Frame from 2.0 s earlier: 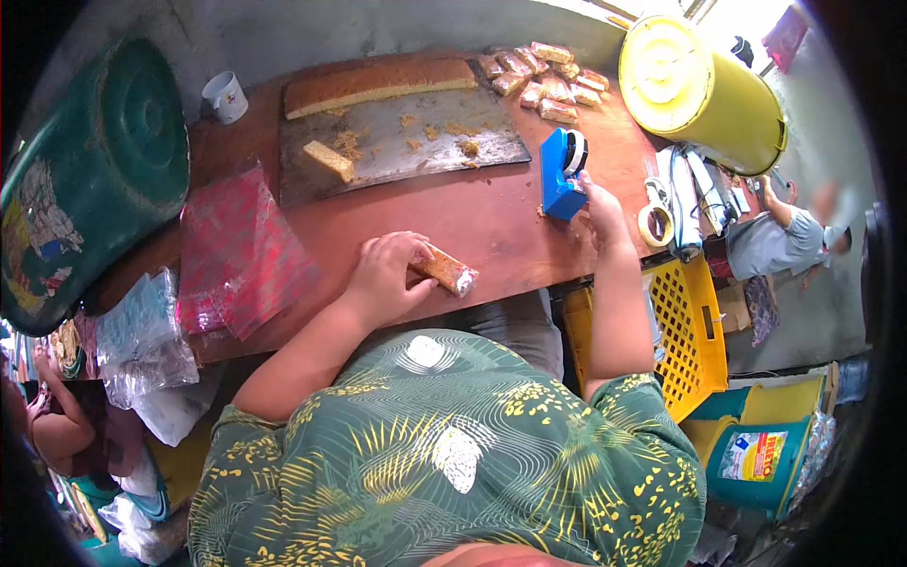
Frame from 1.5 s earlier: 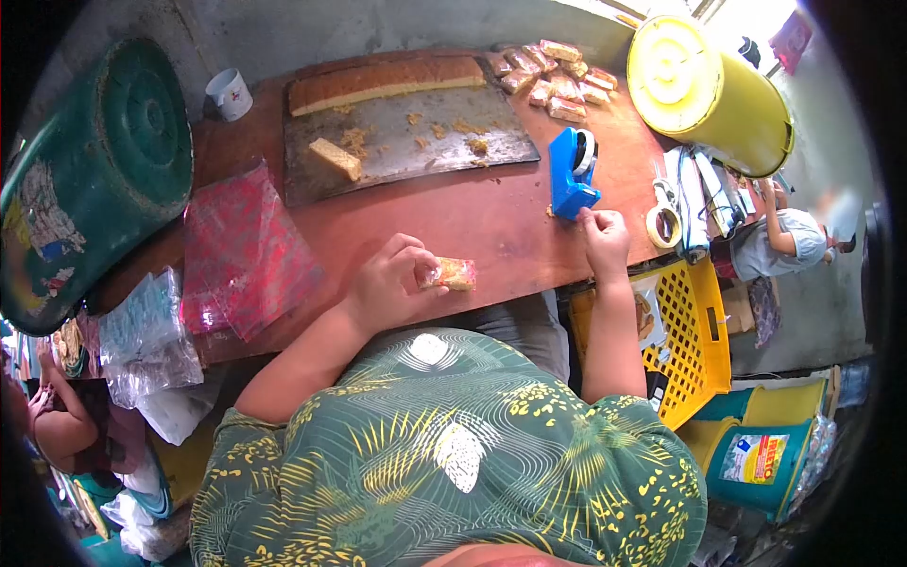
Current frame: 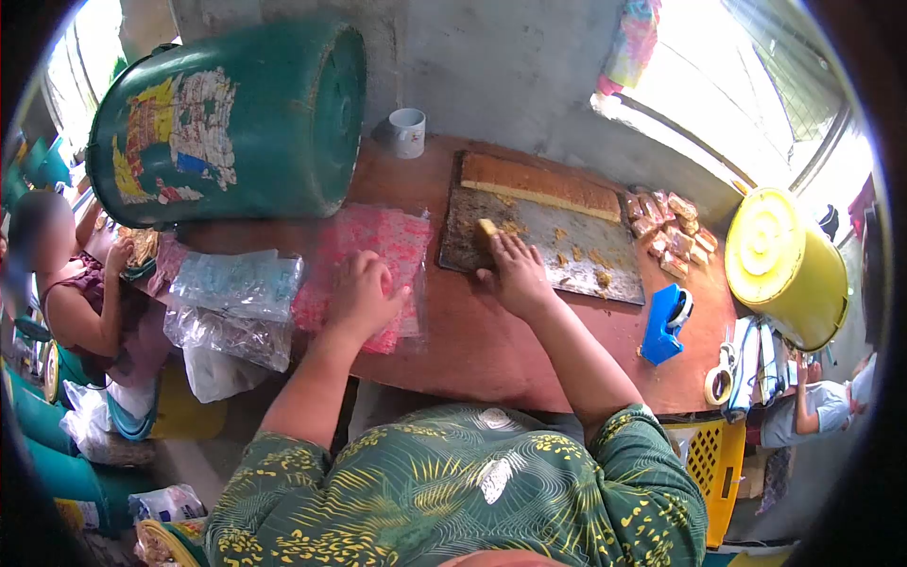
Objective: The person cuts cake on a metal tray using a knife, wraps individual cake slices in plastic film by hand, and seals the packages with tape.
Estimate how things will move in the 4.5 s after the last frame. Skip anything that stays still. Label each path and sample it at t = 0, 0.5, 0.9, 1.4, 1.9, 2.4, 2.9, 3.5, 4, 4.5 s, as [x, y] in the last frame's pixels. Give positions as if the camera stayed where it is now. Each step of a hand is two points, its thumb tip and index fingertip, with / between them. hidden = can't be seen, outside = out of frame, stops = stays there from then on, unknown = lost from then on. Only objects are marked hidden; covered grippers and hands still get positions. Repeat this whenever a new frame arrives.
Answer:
golden cake slice: [490, 232] [517, 244] [602, 319] [570, 336] [534, 345] [534, 344] [539, 365] stops
clear plastic film sheet with red print: [366, 274] [366, 277] [386, 280] [509, 344] [509, 345] [515, 344] [534, 344] [526, 360] stops
left hand: [398, 287]/[383, 280] [391, 284]/[384, 287] [477, 289]/[477, 280] [508, 374]/[503, 324] [507, 376]/[502, 324] [504, 329]/[500, 301] [537, 326]/[536, 315] [536, 367]/[563, 335] [508, 351]/[513, 344] [506, 358]/[501, 352]
right hand: [482, 274]/[496, 234] [523, 259]/[539, 236] [614, 328]/[600, 308] [577, 359]/[578, 327] [550, 367]/[556, 324] [540, 420]/[536, 392] [559, 396]/[559, 387] [555, 375]/[559, 367] [570, 360]/[568, 365] [565, 370]/[576, 365]

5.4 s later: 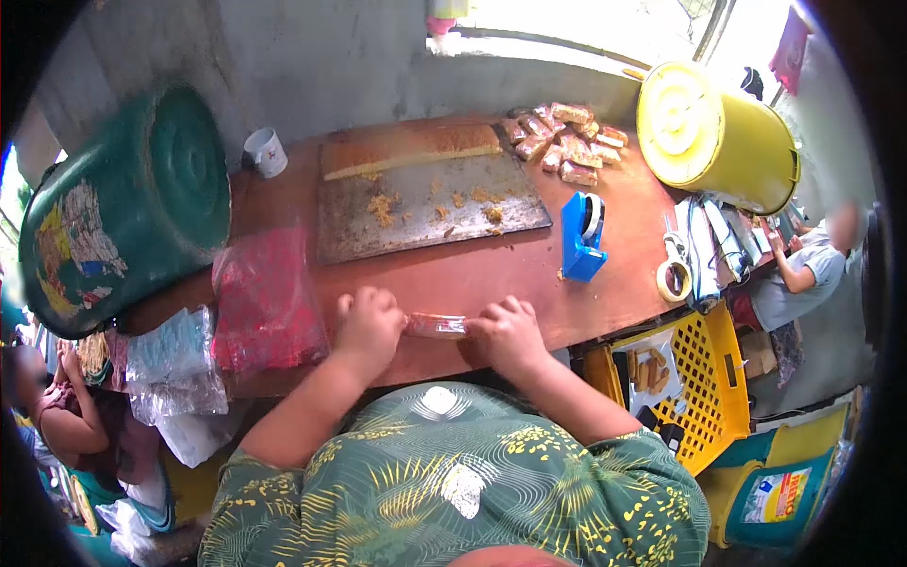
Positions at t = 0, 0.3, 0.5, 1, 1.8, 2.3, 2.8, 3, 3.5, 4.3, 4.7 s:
golden cake slice: [437, 326] [447, 299] [457, 311] [455, 328] [457, 329] [456, 328] [457, 329] [457, 329] [456, 329] [456, 328] [461, 336]
clear plastic film sheet with red print: [437, 326] [447, 299] [457, 311] [455, 328] [457, 329] [456, 328] [457, 329] [458, 329] [456, 329] [456, 328] [461, 336]
left hand: [404, 327]/[402, 322] [421, 302]/[422, 286] [436, 317]/[441, 292] [464, 361]/[452, 298] [458, 357]/[452, 301] [457, 355]/[454, 300] [456, 355]/[455, 300] [457, 354]/[455, 300] [457, 354]/[456, 301] [448, 348]/[454, 299] [445, 343]/[453, 308]
right hand: [478, 339]/[471, 329] [466, 346]/[475, 309] [476, 334]/[474, 305] [552, 279]/[553, 269] [588, 260]/[592, 273] [601, 258]/[595, 271] [604, 258]/[598, 268] [608, 256]/[602, 266] [591, 268]/[598, 276] [463, 357]/[468, 339] [525, 279]/[540, 262]

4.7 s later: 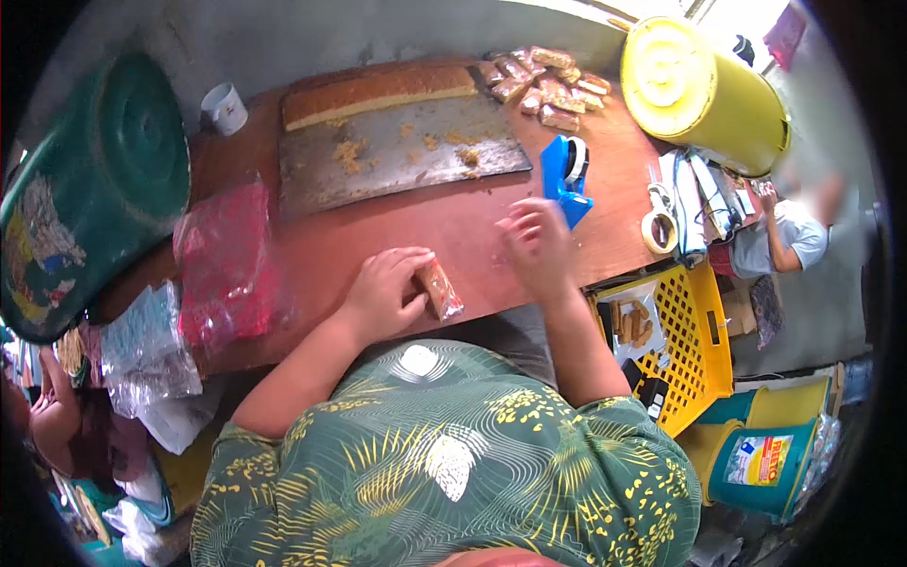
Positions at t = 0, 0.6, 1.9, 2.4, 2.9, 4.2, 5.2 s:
golden cake slice: [438, 288] [443, 286] [451, 287] [599, 98] [637, 128] stops
clear plastic film sheet with red print: [438, 288] [443, 286] [451, 287] [599, 98] [637, 128] stops
roll of tape: [659, 231] [659, 231] [659, 231] [659, 231] [659, 231] [659, 231] [634, 220]
metal baking tray with cake slab: [397, 139] [397, 139] [397, 139] [397, 139] [394, 140] [390, 172] [399, 169]
left hand: [421, 296]/[429, 258] [427, 296]/[425, 266] [430, 301]/[421, 276] [376, 216]/[369, 199] [375, 199]/[373, 191] [421, 233]/[423, 221] [416, 232]/[420, 228]
right hand: [507, 225]/[522, 207] [575, 207]/[577, 213] [454, 298]/[471, 280] [545, 165]/[555, 163] [458, 242]/[465, 235] [431, 157]/[426, 151] [622, 230]/[628, 227]

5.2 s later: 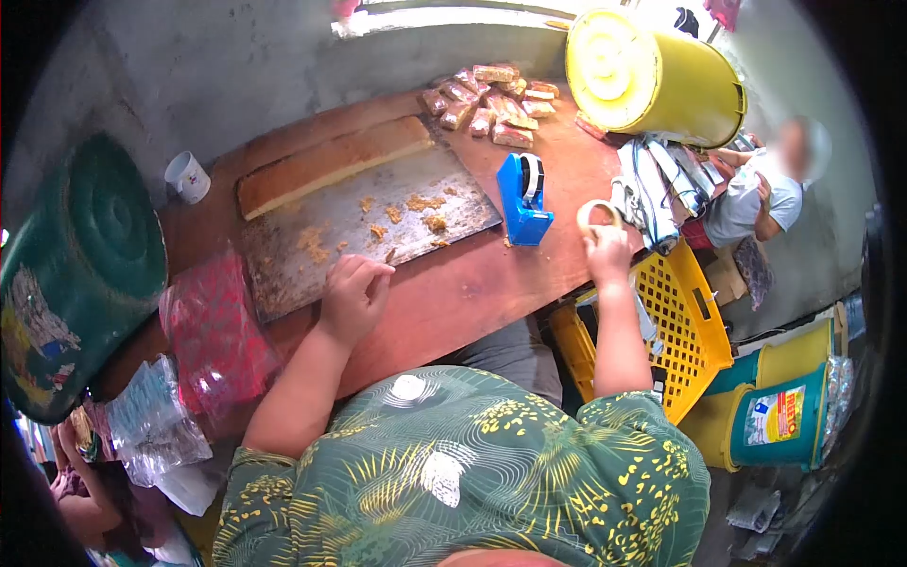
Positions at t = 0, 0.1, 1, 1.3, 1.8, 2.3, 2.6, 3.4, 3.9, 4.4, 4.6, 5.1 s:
roll of tape: [599, 220] [571, 217] [563, 216] stops
knife wrapped with a cloth: [622, 196] [622, 196] [607, 198] [611, 196] [610, 202] [608, 201] [611, 198] [621, 186] [636, 188] [601, 201] [607, 201] [614, 200]
right hand: [588, 233]/[595, 229] [583, 224]/[590, 219] [629, 220]/[629, 199] [617, 217]/[626, 210] [614, 223]/[612, 227] [610, 228]/[613, 224] [611, 215]/[616, 215] [619, 206]/[631, 203] [631, 200]/[638, 208] [605, 224]/[616, 216] stops

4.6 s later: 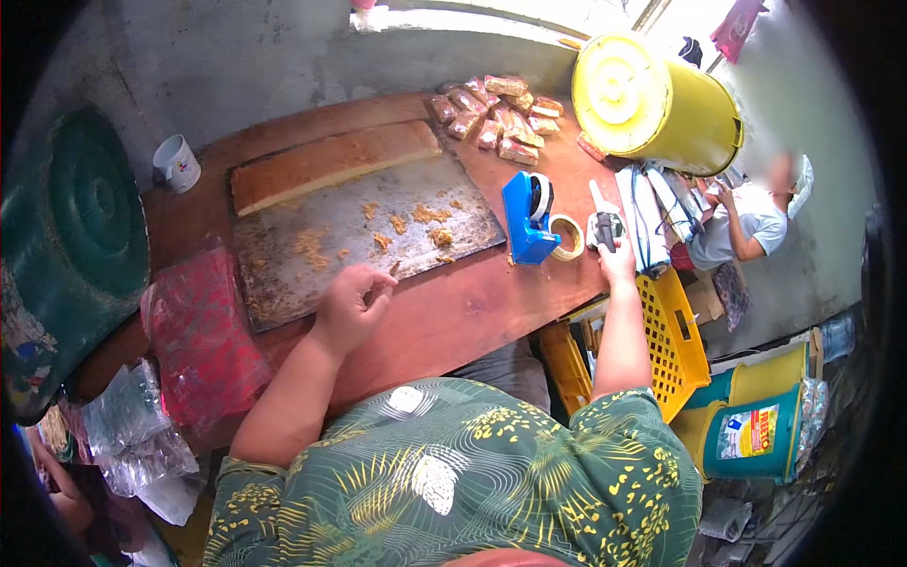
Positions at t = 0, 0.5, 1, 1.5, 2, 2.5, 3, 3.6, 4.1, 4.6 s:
knife wrapped with a cloth: [604, 224] [611, 223] [605, 223] [601, 223] [614, 224] [633, 224] [659, 236] [652, 242] [647, 227] [599, 203]
left hand: [387, 292]/[388, 287] [387, 291]/[388, 287] [386, 290]/[387, 287] [387, 292]/[388, 286] [387, 293]/[389, 287] [386, 292]/[388, 287] [389, 295]/[389, 289] [389, 295]/[390, 290] [389, 296]/[389, 289] [476, 250]/[477, 232]
right hand: [599, 244]/[608, 240] [603, 242]/[609, 242] [598, 246]/[608, 238] [596, 246]/[600, 241] [613, 244]/[610, 238] [637, 239]/[631, 235] [660, 237]/[651, 242] [656, 236]/[650, 242] [654, 230]/[645, 227] [610, 255]/[577, 236]

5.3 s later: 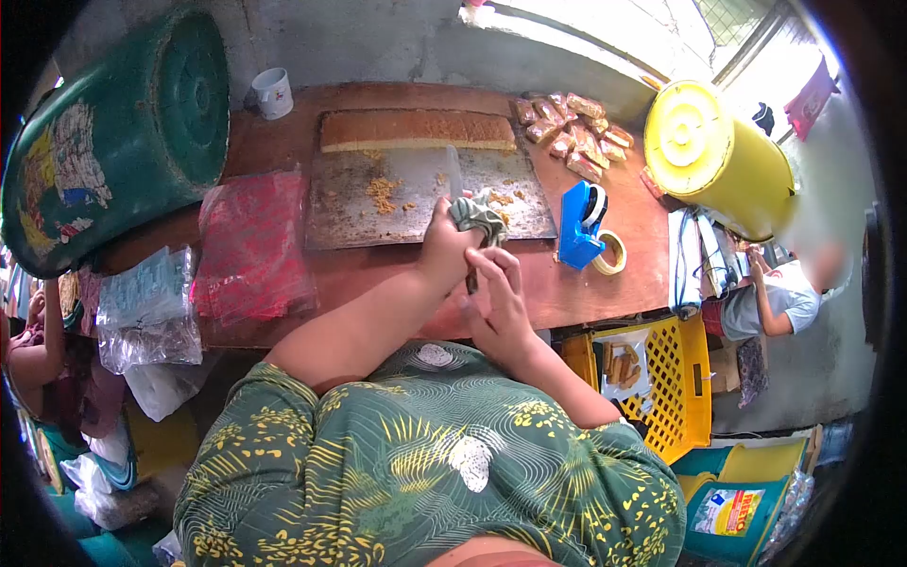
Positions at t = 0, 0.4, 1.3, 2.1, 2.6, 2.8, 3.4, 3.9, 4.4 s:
knife wrapped with a cloth: [468, 220] [493, 225] [470, 225] [532, 132] [532, 130] [529, 134] [527, 131] [518, 124] [491, 119]
left hand: [480, 222]/[468, 201] [496, 246]/[499, 226] [467, 234]/[466, 221] [462, 246]/[468, 229] [463, 256]/[469, 238] [464, 259]/[468, 243] stops
right hand: [463, 300]/[481, 250] [484, 267]/[514, 222] [471, 253]/[466, 226] [530, 147]/[540, 128] [533, 128]/[538, 134] [533, 132]/[540, 140] [533, 124]/[541, 131] [519, 117]/[531, 127] [493, 110]/[509, 124]

